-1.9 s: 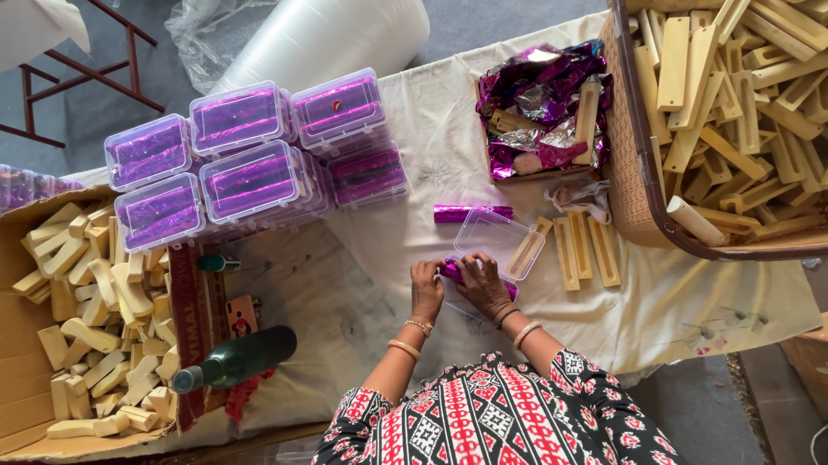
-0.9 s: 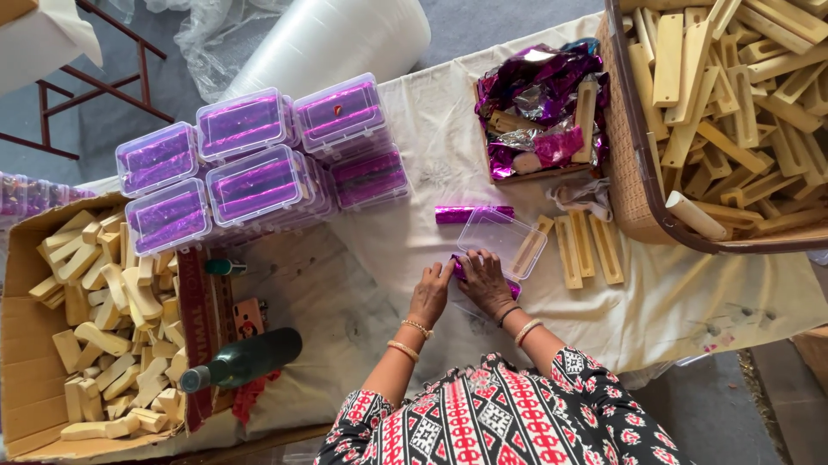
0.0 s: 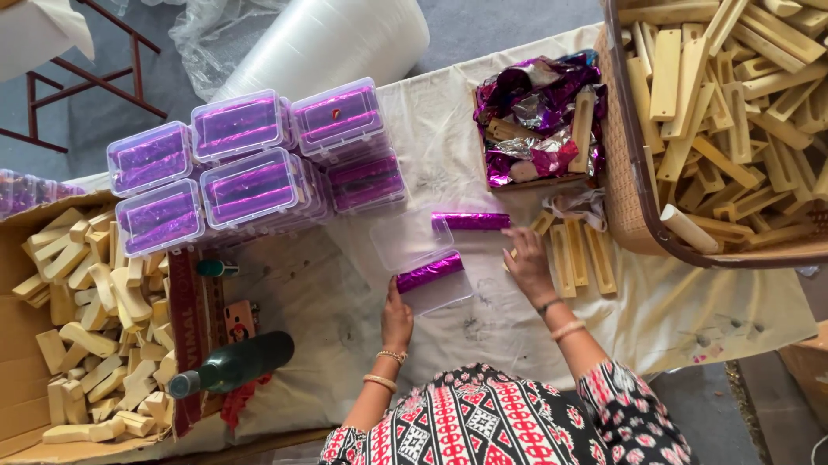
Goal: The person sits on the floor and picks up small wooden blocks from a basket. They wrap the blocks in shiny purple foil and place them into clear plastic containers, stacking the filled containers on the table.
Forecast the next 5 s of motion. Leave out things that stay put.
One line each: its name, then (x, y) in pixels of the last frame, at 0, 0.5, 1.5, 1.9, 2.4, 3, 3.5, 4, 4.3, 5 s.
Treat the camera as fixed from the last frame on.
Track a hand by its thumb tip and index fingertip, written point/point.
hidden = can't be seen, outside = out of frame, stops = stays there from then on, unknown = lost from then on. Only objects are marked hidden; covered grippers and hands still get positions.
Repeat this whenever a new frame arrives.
purple foil-wrapped block: (428, 271) (428, 271) (419, 288) (420, 291) (427, 287) stops
purple foil-wrapped block: (470, 221) (462, 219) (415, 269) (415, 271) (414, 269) (414, 273) (422, 269) (423, 266) (419, 272) (419, 272)
left hand: (402, 306)/(391, 274) (398, 297)/(383, 276) (404, 307)/(400, 288) (402, 306)/(401, 289) (400, 306)/(401, 287) (406, 299)/(406, 282) (402, 283)/(407, 266) (400, 287)/(402, 270) (416, 302)/(415, 289) (408, 294)/(406, 281)
right hand: (503, 253)/(504, 231) (483, 230)/(479, 213) (438, 282)/(429, 274) (437, 285)/(435, 281) (446, 270)/(440, 259) (445, 266)/(436, 260) (443, 268)/(436, 261) (451, 266)/(448, 261) (442, 291)/(435, 285) (453, 288)/(445, 272)

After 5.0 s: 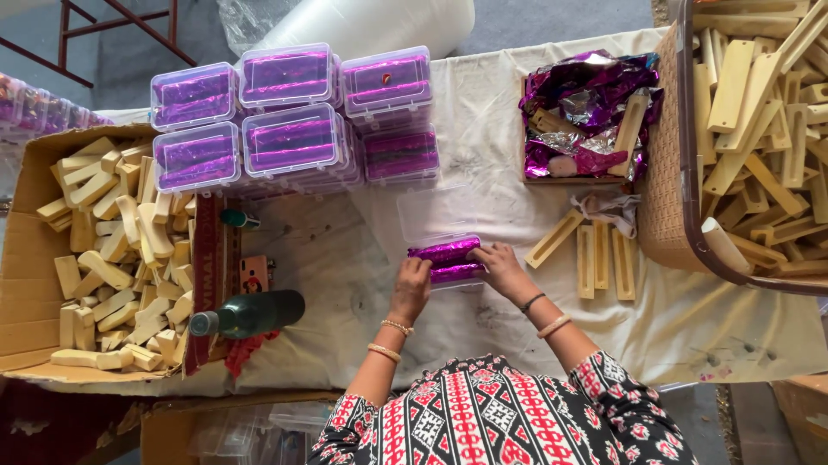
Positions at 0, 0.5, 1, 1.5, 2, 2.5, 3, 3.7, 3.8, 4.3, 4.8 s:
clear plastic container with hinged lid: (444, 249) (448, 259) (453, 260) (451, 264) (450, 262) (438, 199) (419, 97) (419, 172) (415, 165) (404, 153) (399, 149)
purple foil-wrapped block: (452, 273) (451, 272) (455, 269) (453, 271) (453, 272) (444, 212) (425, 113) (426, 184) (422, 176) (409, 163) hidden
purple foil-wrapped block: (444, 252) (444, 252) (452, 251) (449, 255) (447, 254) (434, 191) (413, 85) (416, 163) (413, 156) (402, 143) hidden
left hand: (429, 272)/(429, 259) (395, 238)/(411, 239) (436, 294)/(432, 274) (430, 281)/(412, 257) (419, 282)/(412, 260) (395, 304)/(385, 278) (393, 301)/(384, 277) (393, 300)/(385, 277) (394, 300)/(385, 276) (396, 293)/(387, 270) (391, 286)/(383, 263)
right hand: (476, 273)/(470, 256) (508, 253)/(501, 249) (480, 287)/(481, 262) (481, 286)/(481, 268) (487, 274)/(492, 253) (484, 217)/(488, 195) (463, 114)/(475, 94) (460, 182)/(466, 167) (455, 173)/(462, 160) (440, 161)/(450, 148) (503, 290)/(504, 278)

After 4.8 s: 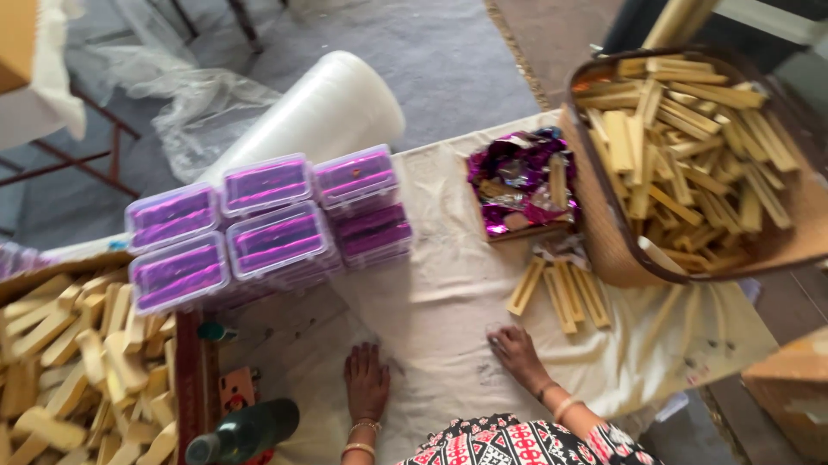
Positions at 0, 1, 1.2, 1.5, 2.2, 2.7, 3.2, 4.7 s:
purple and silver foil sheet: hidden (506, 223) (506, 223) (506, 216) (489, 178) (489, 178) (494, 300) (436, 380)
left hand: (385, 366)/(373, 343) (528, 263)/(534, 242) (544, 244)/(547, 235) (530, 229)/(531, 221) (522, 177)/(519, 172) (479, 173)/(479, 164) (474, 283)/(481, 272) (427, 392)/(421, 374)
right hand: (492, 344)/(490, 332) (572, 335)/(574, 329) (570, 335)/(573, 328) (571, 334)/(573, 327) (572, 335)/(575, 328) (573, 337)/(576, 330) (550, 319)/(555, 297) (438, 349)/(440, 344)

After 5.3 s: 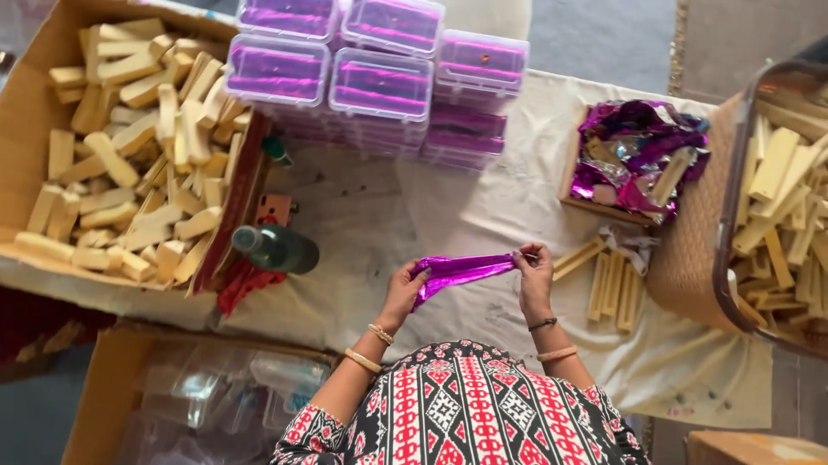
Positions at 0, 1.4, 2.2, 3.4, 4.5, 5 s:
purple and silver foil sheet: (463, 270) (501, 279) (535, 281) (571, 230) (575, 205) (582, 193)
left hand: (430, 271)/(433, 264) (476, 275)/(498, 249) (516, 272)/(545, 244) (543, 218)/(561, 193) (567, 190)/(580, 171) (575, 186)/(587, 175)
right hand: (517, 251)/(524, 248) (535, 273)/(527, 271) (564, 273)/(575, 253) (619, 211)/(618, 198) (632, 182)/(624, 172) (646, 214)/(654, 207)

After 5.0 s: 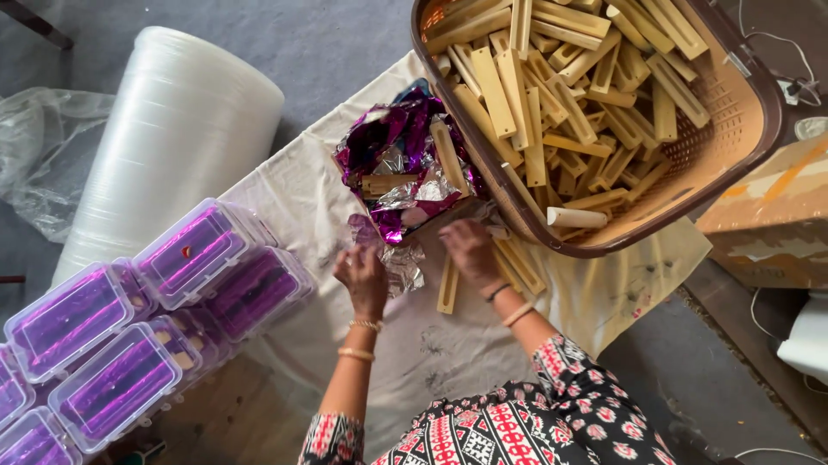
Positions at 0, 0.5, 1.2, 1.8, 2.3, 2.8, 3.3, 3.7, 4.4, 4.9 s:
small white wiping cloth: (489, 223) (476, 220) (458, 236) (388, 368) (454, 359) (416, 370) (427, 368) (482, 329) (489, 343) (487, 349)
grooved wooden block: (449, 283) (449, 272) (416, 370) (428, 371) (405, 405) (404, 423) (410, 415) (383, 371) (390, 378) (390, 378)
grooved wooden block: (508, 271) (508, 271) (508, 271) (508, 271) (508, 271) (508, 271) (508, 271) (508, 271) (508, 271) (480, 293)
left hand: (380, 262)/(378, 247) (447, 298)/(437, 272) (410, 384)/(400, 366) (398, 379)/(388, 362) (377, 391)/(377, 396) (394, 400)/(400, 399) (389, 393)/(392, 397) (383, 377)/(376, 373) (485, 298)/(491, 279) (465, 297)/(465, 274)
right hand: (444, 240)/(443, 230) (478, 230)/(483, 223) (461, 252)/(457, 237) (401, 404)/(384, 395) (440, 372)/(439, 369) (418, 392)/(416, 380) (423, 386)/(437, 382) (482, 336)/(485, 335) (502, 372)/(498, 353) (501, 375)/(500, 361)

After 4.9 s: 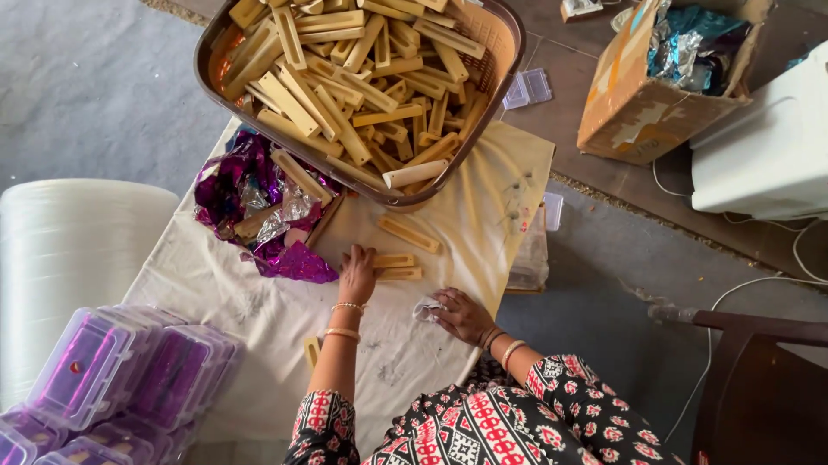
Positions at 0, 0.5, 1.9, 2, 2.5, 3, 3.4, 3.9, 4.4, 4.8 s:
small white wiping cloth: (428, 309) (429, 302) (344, 389) (356, 375) (415, 278) (415, 275) (420, 271) (363, 314) (362, 305) (375, 312)
grooved wooden block: (392, 261) (368, 286) (366, 338) (367, 364) (358, 366) (354, 365) (354, 365) (354, 365) (354, 365) hidden
grooved wooden block: (399, 274) (399, 274) (399, 274) (399, 274) (399, 274) (384, 276) (368, 290) (365, 306) (358, 324) (375, 303)
left hand: (385, 271)/(375, 251) (366, 304)/(353, 296) (357, 358)/(368, 348) (365, 361)/(375, 352) (373, 372)/(360, 365) (376, 282)/(373, 257) (374, 309)/(362, 291) (374, 324)/(354, 303) (375, 326)/(345, 310) (364, 323)/(376, 322)
right hand: (437, 322)/(430, 309) (436, 308)/(437, 303) (367, 389)/(359, 381) (378, 361)/(378, 354) (420, 300)/(421, 291) (421, 298)/(424, 287) (429, 286)/(425, 276) (376, 323)/(369, 317) (378, 311)/(374, 310) (363, 341)/(351, 332)

